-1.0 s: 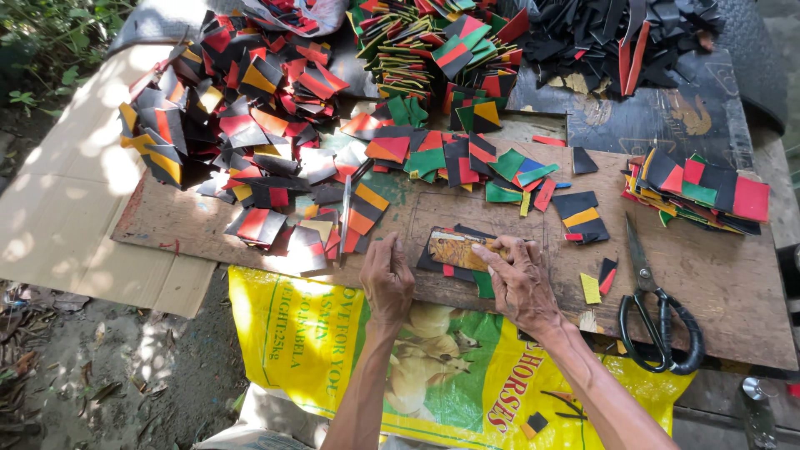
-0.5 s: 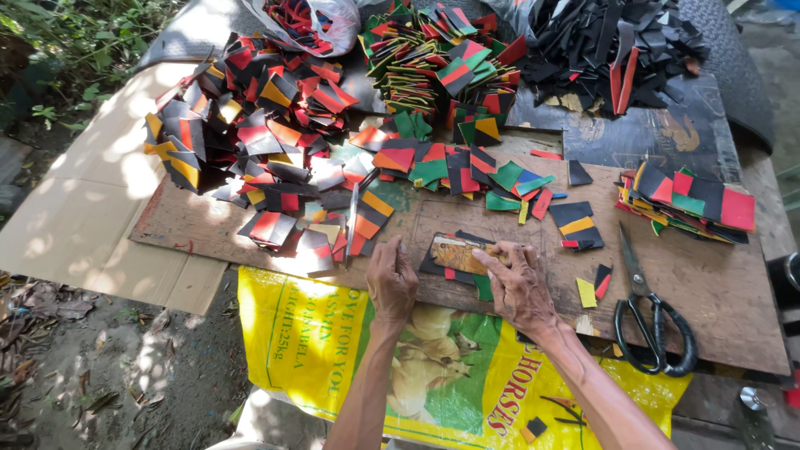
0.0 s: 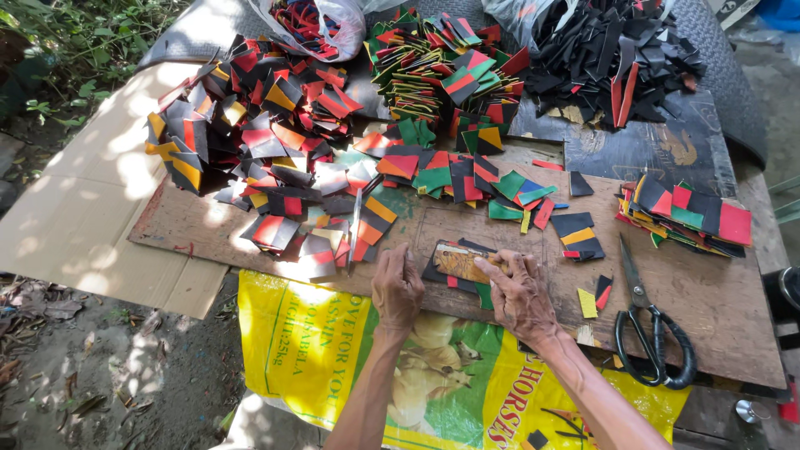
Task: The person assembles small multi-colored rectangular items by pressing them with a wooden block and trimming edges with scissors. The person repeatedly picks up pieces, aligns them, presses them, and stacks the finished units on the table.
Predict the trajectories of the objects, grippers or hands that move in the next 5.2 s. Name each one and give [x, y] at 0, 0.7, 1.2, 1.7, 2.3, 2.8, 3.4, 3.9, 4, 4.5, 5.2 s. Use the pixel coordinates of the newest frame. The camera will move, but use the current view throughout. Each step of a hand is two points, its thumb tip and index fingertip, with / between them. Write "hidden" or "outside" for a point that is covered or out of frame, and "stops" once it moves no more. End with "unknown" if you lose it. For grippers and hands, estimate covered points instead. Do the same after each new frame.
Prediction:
left hand: [408, 253]/[407, 243] [436, 265]/[422, 247] [433, 261]/[423, 244] [423, 257]/[420, 243] [422, 281]/[417, 250] [422, 272]/[422, 247] [427, 266]/[427, 246] [425, 283]/[417, 260] [426, 283]/[420, 262] stops
right hand: [496, 284]/[477, 261] [493, 287]/[472, 261] [492, 284]/[473, 260] [493, 285]/[475, 257] [486, 291]/[470, 258] [476, 291]/[474, 259] [469, 294]/[474, 255] [489, 286]/[476, 258] [488, 285]/[475, 258] [489, 283]/[481, 260] [516, 275]/[503, 255]

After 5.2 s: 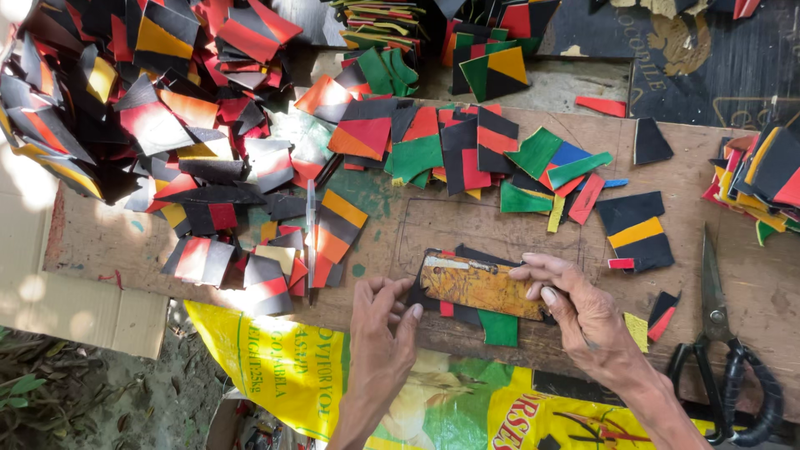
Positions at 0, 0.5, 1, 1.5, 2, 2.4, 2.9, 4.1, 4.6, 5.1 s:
worn orange-brown rectangular block: [485, 288] [484, 286] [487, 285] [485, 287] [489, 288] [493, 289] [497, 284] [503, 287] stops
left hand: [416, 312]/[409, 283] [415, 310]/[410, 281] [413, 306]/[410, 280] [408, 304]/[406, 277] [426, 301]/[418, 275] [430, 305]/[428, 276] [437, 311]/[467, 279] [464, 349]/[507, 284] [461, 324]/[511, 286] [455, 316]/[491, 279]
right hand: [544, 295]/[525, 265] [526, 313]/[513, 280] [523, 327]/[482, 283] [523, 327]/[485, 283] [518, 332]/[486, 285] [516, 332]/[487, 284] [514, 352]/[499, 301] [551, 335]/[570, 252] [562, 329]/[578, 258] [539, 320]/[529, 282]

